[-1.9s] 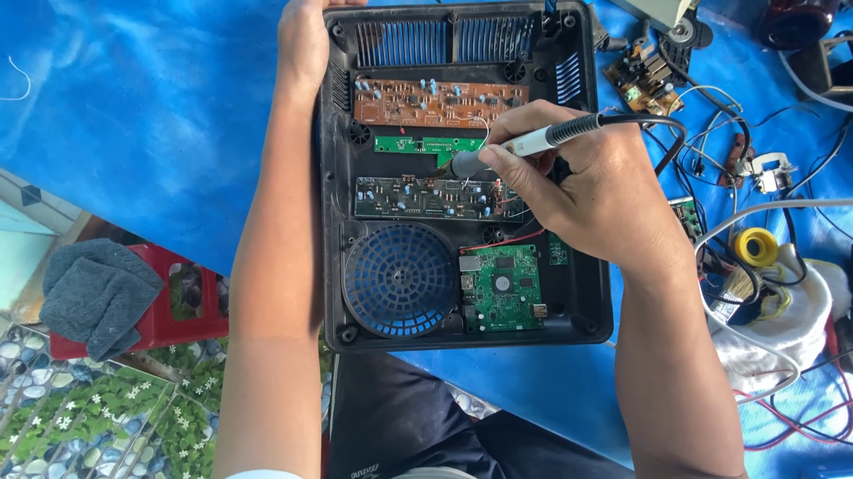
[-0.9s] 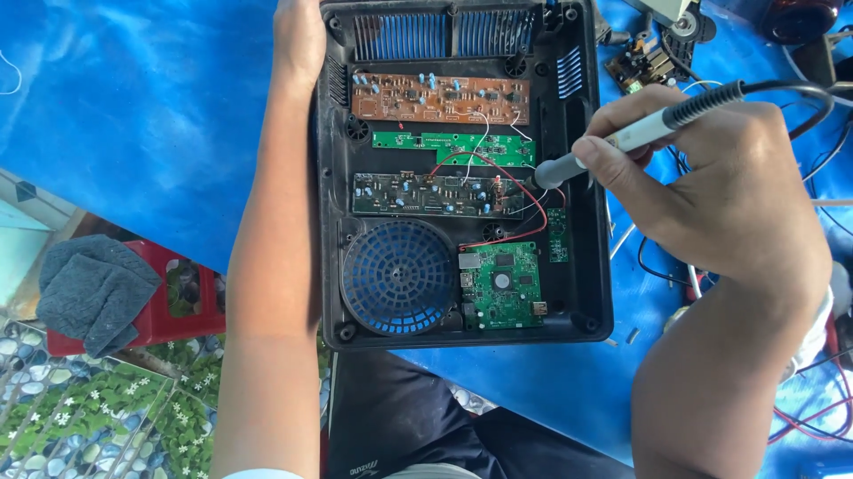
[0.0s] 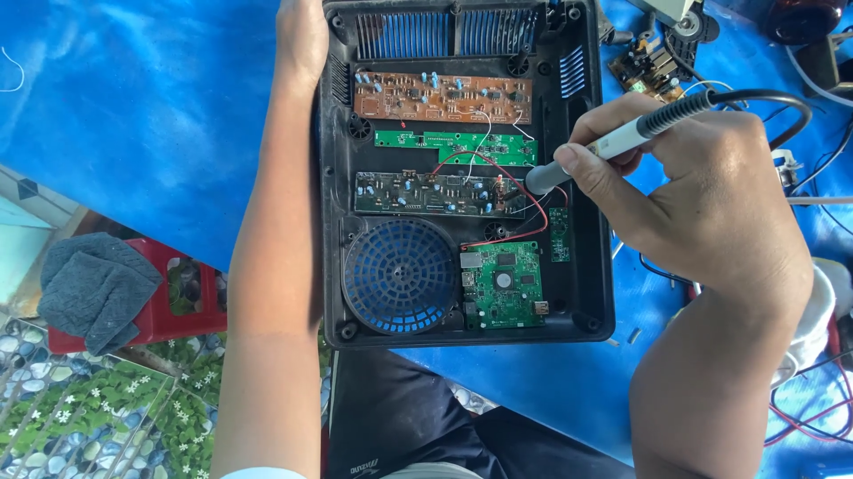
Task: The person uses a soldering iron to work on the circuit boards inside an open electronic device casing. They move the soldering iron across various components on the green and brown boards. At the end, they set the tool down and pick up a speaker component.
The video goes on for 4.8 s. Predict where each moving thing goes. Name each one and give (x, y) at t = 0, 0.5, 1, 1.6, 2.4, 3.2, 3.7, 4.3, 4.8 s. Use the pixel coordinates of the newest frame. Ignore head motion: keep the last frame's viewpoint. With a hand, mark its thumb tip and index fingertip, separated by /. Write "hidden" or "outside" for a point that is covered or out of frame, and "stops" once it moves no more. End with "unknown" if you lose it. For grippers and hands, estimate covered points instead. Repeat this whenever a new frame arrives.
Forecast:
right hand: (570, 162)/(587, 175) (564, 153)/(574, 157) (571, 145)/(577, 142) (575, 157)/(597, 185) (574, 157)/(600, 181) (577, 152)/(605, 180) (579, 153)/(612, 180) (580, 155)/(612, 184) (582, 164)/(607, 192)

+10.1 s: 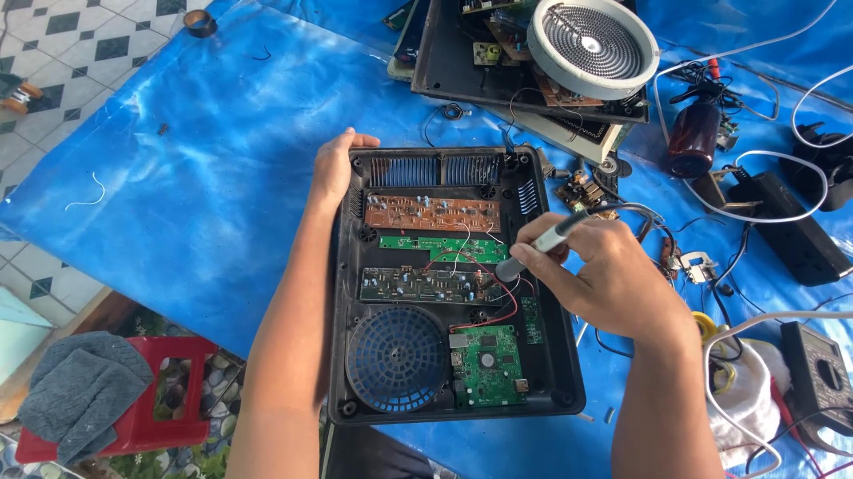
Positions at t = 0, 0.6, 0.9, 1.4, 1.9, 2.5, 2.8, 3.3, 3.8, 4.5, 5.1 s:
white and grey soldering iron: (546, 241) (546, 241) (544, 240) (547, 237) (548, 240) (549, 238) (550, 240) (551, 244) (546, 241) (551, 240) (559, 258)

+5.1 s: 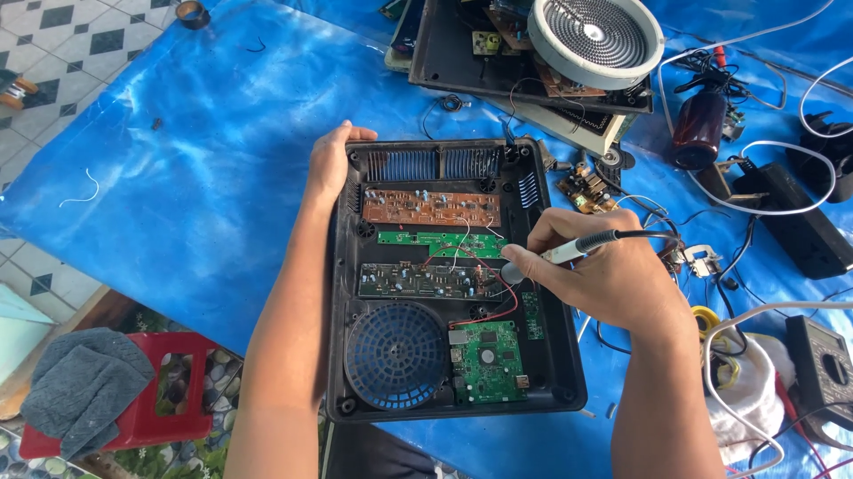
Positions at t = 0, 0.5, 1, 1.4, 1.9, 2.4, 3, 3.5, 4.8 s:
left hand: (346, 124)/(375, 141) (347, 124)/(375, 141) (320, 101)/(325, 88) (342, 235)/(324, 216) (383, 187)/(105, 150) (394, 314)/(271, 241) (271, 72)/(331, 97) (347, 132)/(372, 142) (341, 133)/(377, 149)
right hand: (510, 255)/(536, 269) (514, 244)/(550, 268) (515, 248)/(532, 267) (517, 244)/(538, 267) (517, 247)/(540, 272) (519, 250)/(540, 271) (516, 254)/(539, 275) (517, 248)/(536, 270) (529, 249)/(549, 272)

